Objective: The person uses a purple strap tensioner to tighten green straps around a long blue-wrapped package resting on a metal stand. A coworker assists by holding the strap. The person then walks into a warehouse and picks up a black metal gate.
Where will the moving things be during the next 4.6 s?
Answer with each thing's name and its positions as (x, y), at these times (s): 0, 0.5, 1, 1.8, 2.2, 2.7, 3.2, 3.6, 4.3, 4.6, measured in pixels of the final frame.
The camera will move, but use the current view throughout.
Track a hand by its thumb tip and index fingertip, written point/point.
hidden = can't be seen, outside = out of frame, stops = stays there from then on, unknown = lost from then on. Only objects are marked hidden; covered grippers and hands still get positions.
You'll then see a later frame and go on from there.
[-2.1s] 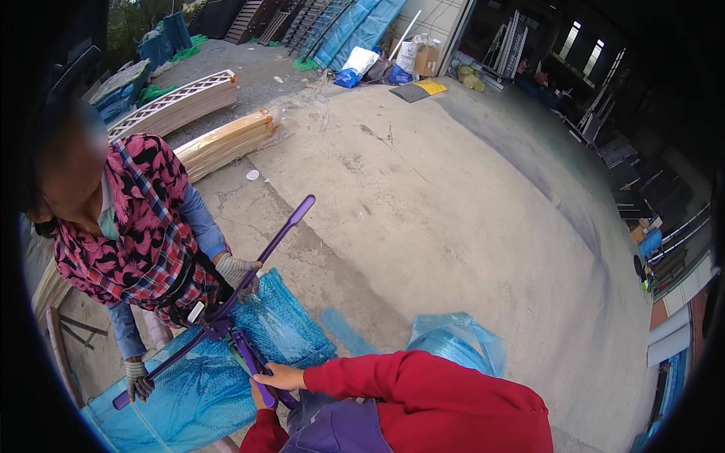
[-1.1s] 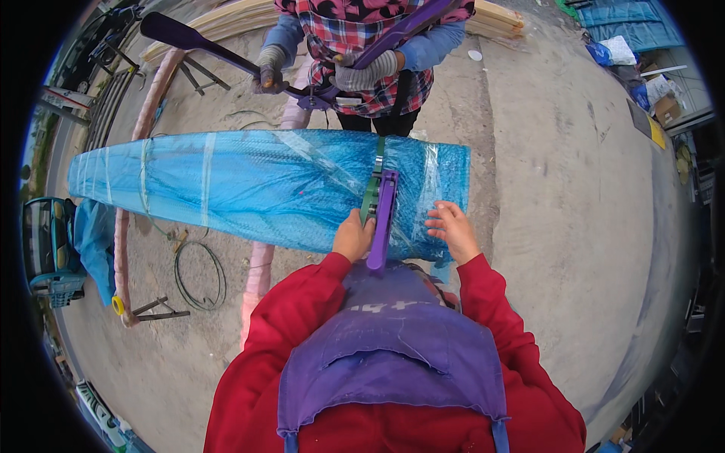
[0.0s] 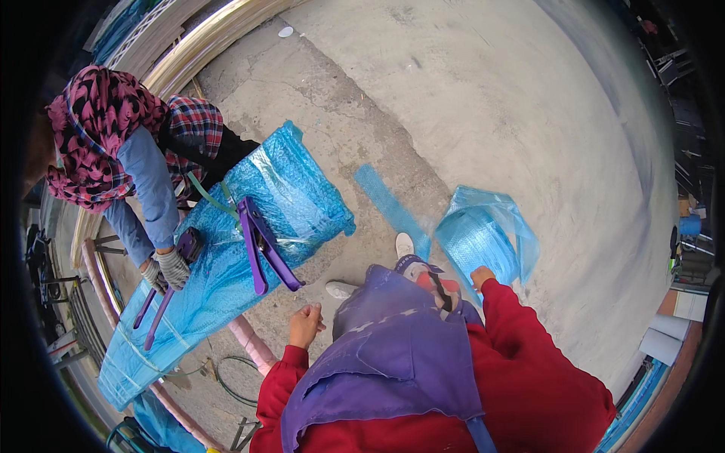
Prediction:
left hand: (317, 305)/(319, 321) (425, 184)/(418, 194) (481, 87)/(476, 93) (505, 30)/(502, 32) (565, 36)/(562, 37) (591, 32)/(588, 31) (586, 20)/(586, 20) (613, 25)/(612, 26) (613, 18)/(612, 18) (615, 16)/(614, 16)
right hand: (468, 279)/(470, 277) (489, 182)/(487, 184) (529, 182)/(525, 187) (586, 79)/(584, 81) (598, 92)/(596, 94) (609, 77)/(608, 79) (619, 67)/(618, 68) (628, 67)/(626, 67) (633, 54)/(632, 55) (635, 47)/(634, 48)

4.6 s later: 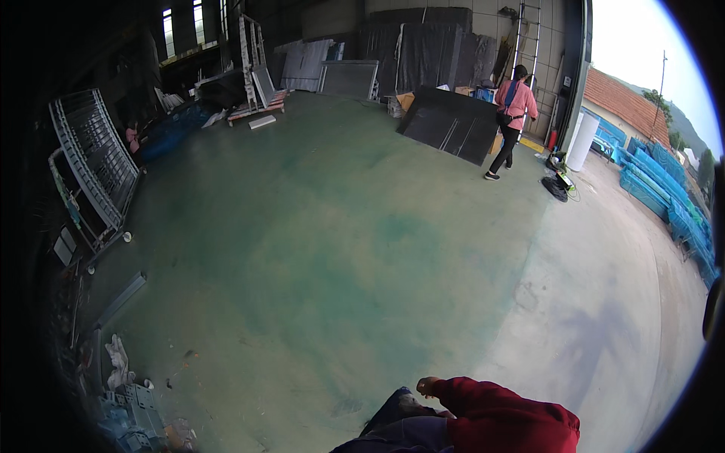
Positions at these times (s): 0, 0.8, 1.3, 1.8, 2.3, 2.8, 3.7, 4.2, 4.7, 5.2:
left hand: (317, 443)/(323, 448) (219, 353)/(223, 358) (177, 275)/(179, 277) (169, 244)/(171, 247) (161, 227)/(161, 227) (169, 181)/(170, 184) (163, 163)/(164, 163) (157, 171)/(157, 172) (160, 149)/(160, 150) (153, 162)/(153, 163)
right hand: (419, 393)/(420, 394) (274, 261)/(275, 266) (260, 247)/(260, 251) (233, 225)/(233, 226) (206, 196)/(207, 198) (211, 183)/(212, 184) (184, 156)/(187, 159) (179, 150)/(181, 152) (177, 142)/(179, 144) (176, 145)/(176, 146)

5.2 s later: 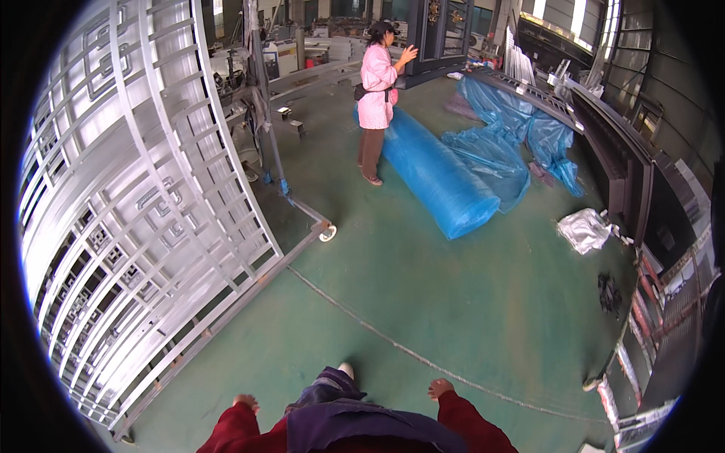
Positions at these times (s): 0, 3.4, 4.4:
left hand: (266, 407)/(264, 407) (327, 89)/(327, 90) (393, 74)/(391, 75)
right hand: (442, 385)/(439, 387) (383, 87)/(382, 89) (409, 84)/(410, 87)

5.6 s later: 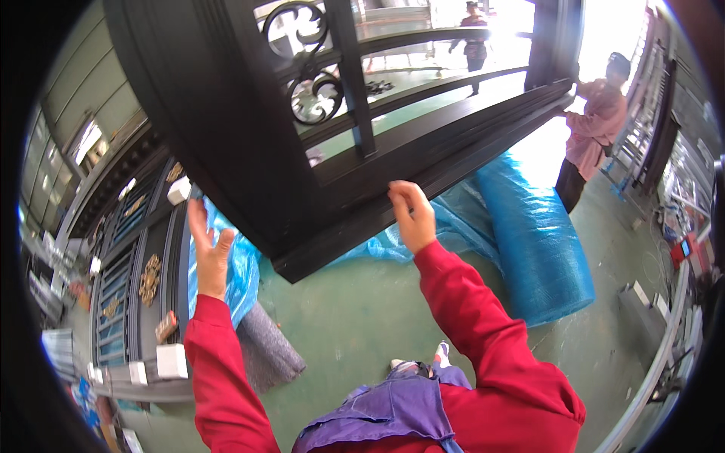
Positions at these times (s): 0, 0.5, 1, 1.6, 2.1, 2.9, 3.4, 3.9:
black ornamental metal gate: (334, 119) (344, 83) (336, 86) (345, 90) stops
left hand: (232, 232)/(199, 198) (228, 166)/(213, 147) (224, 167)/(210, 151) unknown
right hand: (399, 198)/(399, 189) (361, 139)/(379, 124) (361, 137)/(380, 126) (362, 138)/(380, 127) (362, 141)/(380, 129) (362, 147)/(380, 135) stops

